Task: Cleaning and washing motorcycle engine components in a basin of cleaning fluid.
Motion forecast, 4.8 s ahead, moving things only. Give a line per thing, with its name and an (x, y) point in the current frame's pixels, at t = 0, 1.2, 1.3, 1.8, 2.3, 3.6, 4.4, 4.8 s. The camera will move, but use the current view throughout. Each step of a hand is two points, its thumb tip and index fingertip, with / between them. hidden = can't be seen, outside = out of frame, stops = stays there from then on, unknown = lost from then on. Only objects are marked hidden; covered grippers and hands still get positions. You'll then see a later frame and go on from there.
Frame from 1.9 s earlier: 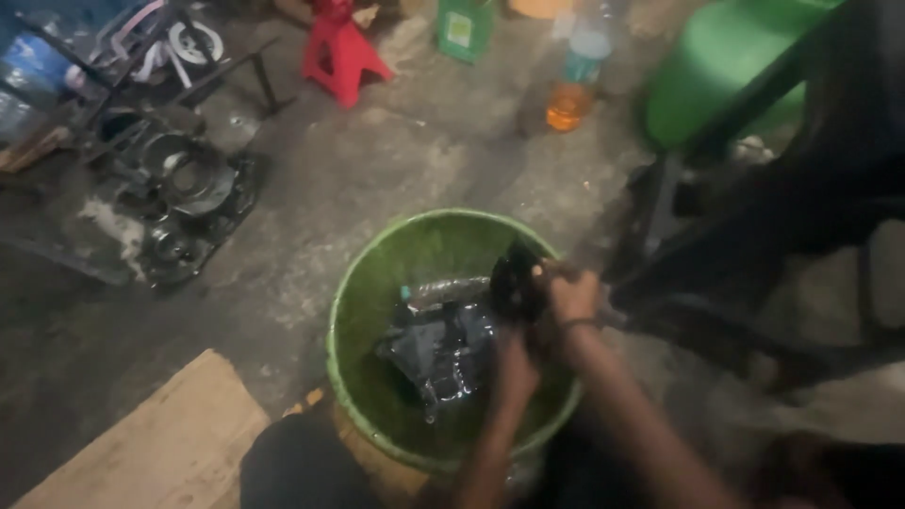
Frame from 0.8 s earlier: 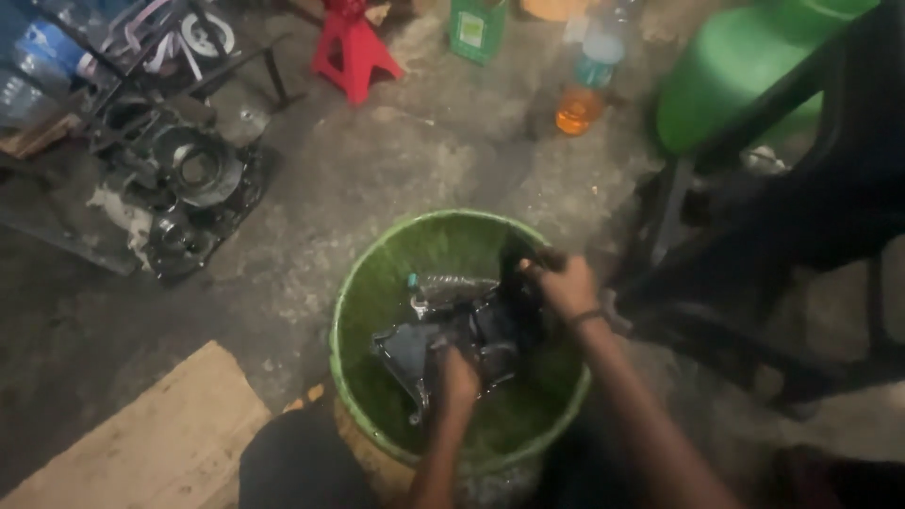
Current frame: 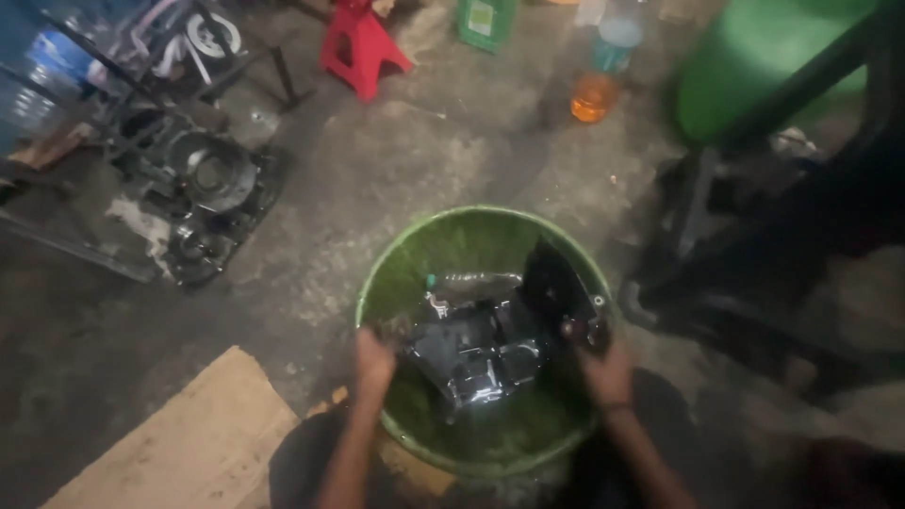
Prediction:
small grey scrubbing pad: (387, 334) (534, 326) (530, 321) (511, 298) (518, 301) hidden hidden hidden
left hand: (395, 342)/(385, 337) (539, 331)/(527, 324) (544, 335)/(529, 320) (515, 327)/(516, 319) (521, 322)/(512, 310) (527, 369)/(522, 368) (401, 307)/(388, 303) (428, 345)/(425, 338)
right hand: (564, 336)/(592, 311) (588, 304)/(589, 298) (583, 301)/(585, 293) (568, 289)/(572, 281) (557, 282)/(573, 263) (559, 291)/(572, 270) (571, 282)/(593, 260) (578, 336)/(587, 318)

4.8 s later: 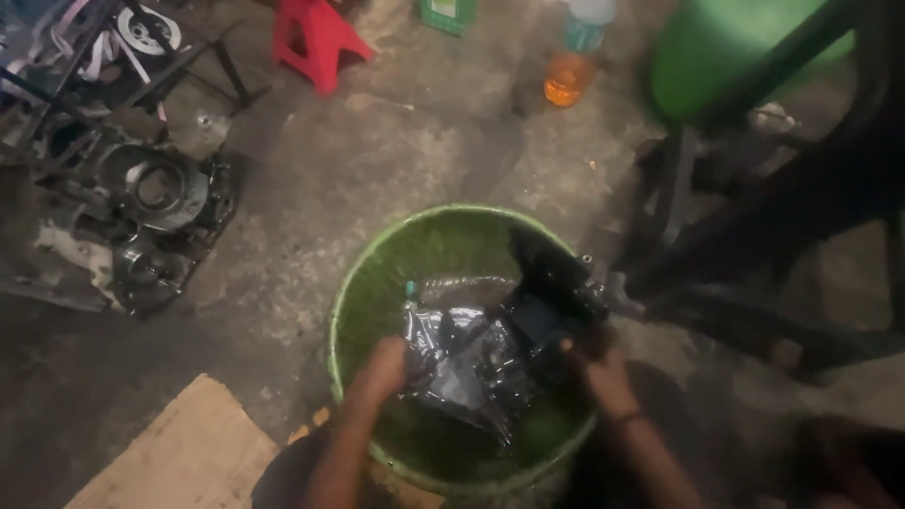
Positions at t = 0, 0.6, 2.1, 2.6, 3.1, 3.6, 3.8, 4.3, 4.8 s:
black plastic engine shroud: (506, 336) (496, 326) (497, 317) (495, 316) (479, 327) (482, 321) (496, 325) (470, 316) (495, 331)
small grey scrubbing pad: hidden (538, 337) (526, 367) (509, 343) (522, 325) (501, 342) (492, 350) (474, 347) (479, 315)
left hand: (409, 357)/(405, 349) (559, 335)/(548, 342) (542, 367)/(527, 366) (538, 359)/(529, 350) (535, 356)/(528, 345) (522, 359)/(510, 340) (511, 364)/(499, 333) (489, 372)/(486, 355) (505, 341)/(492, 319)
right hand: (568, 341)/(576, 319) (559, 333)/(552, 329) (559, 335)/(556, 322) (549, 343)/(538, 343) (546, 343)/(536, 346) (543, 349)/(535, 344) (546, 345)/(536, 341) (537, 329)/(533, 325) (536, 331)/(539, 331)

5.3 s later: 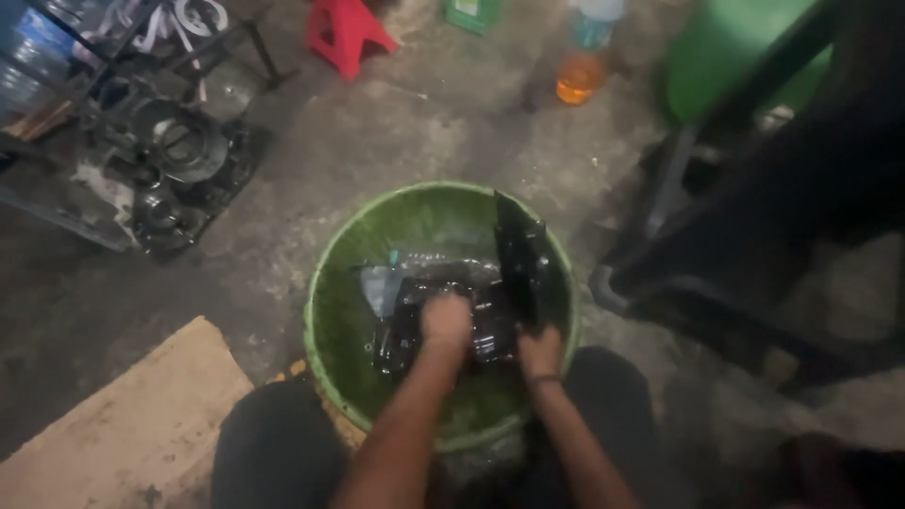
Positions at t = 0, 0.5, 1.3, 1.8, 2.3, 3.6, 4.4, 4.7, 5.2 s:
black plastic engine shroud: (474, 304) (469, 305) (485, 324) (486, 327) (466, 307) (463, 290) stops
small grey scrubbing pad: (452, 291) hidden hidden (286, 328) (483, 298) hidden hidden hidden hidden
left hand: (460, 316)/(459, 319) (470, 321)/(470, 323) (363, 325)/(366, 310) (317, 331)/(310, 315) (491, 319)/(493, 292) (462, 317)/(460, 295) (475, 321)/(473, 299) (453, 318)/(452, 310) (454, 318)/(451, 303)
right hand: (520, 328)/(533, 329) (525, 329)/(537, 329) (579, 325)/(585, 323) (563, 320)/(576, 309) (525, 321)/(552, 290) (498, 322)/(503, 299) (497, 320)/(498, 305) (495, 312)/(503, 294) (491, 313)/(504, 290)

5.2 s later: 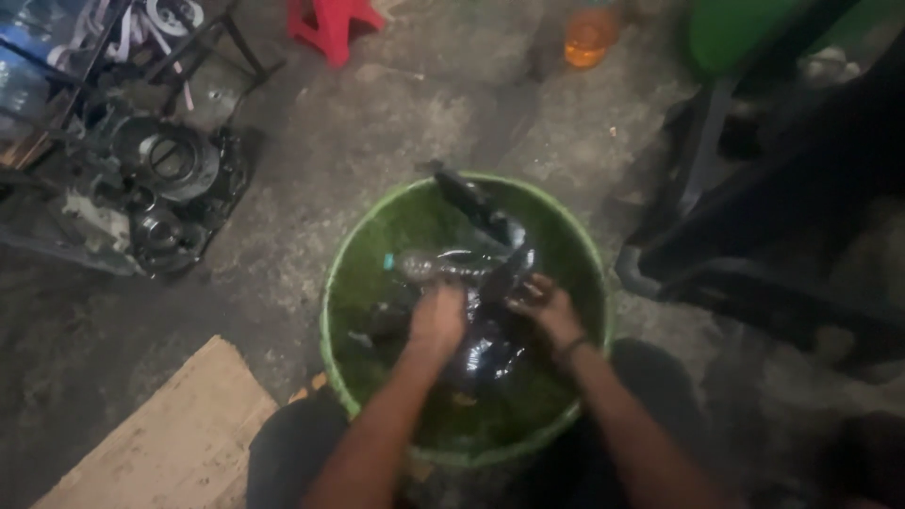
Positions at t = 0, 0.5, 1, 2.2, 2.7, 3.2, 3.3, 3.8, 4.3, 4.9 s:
black plastic engine shroud: (474, 283) (466, 286) (465, 283) (437, 268) (466, 251) (486, 254) (490, 249) (487, 252) (479, 252) (452, 272)
small grey scrubbing pad: hidden hidden (364, 385) (513, 329) (516, 309) (524, 301) (535, 289) (492, 306) (411, 361) (413, 357)
left hand: (471, 312)/(467, 296) (444, 309)/(449, 287) (370, 394)/(361, 388) (514, 342)/(504, 321) (525, 313)/(524, 311) (536, 300)/(525, 305) (538, 293)/(528, 294) (491, 312)/(489, 310) (409, 375)/(398, 374) (420, 374)/(414, 353)
right hand: (511, 303)/(523, 275) (515, 312)/(530, 279) (547, 292)/(541, 289) (524, 296)/(523, 275) (550, 281)/(540, 277) (566, 282)/(546, 281) (562, 281)/(543, 282) (551, 288)/(549, 275) (547, 279)/(546, 268) (536, 286)/(537, 270)

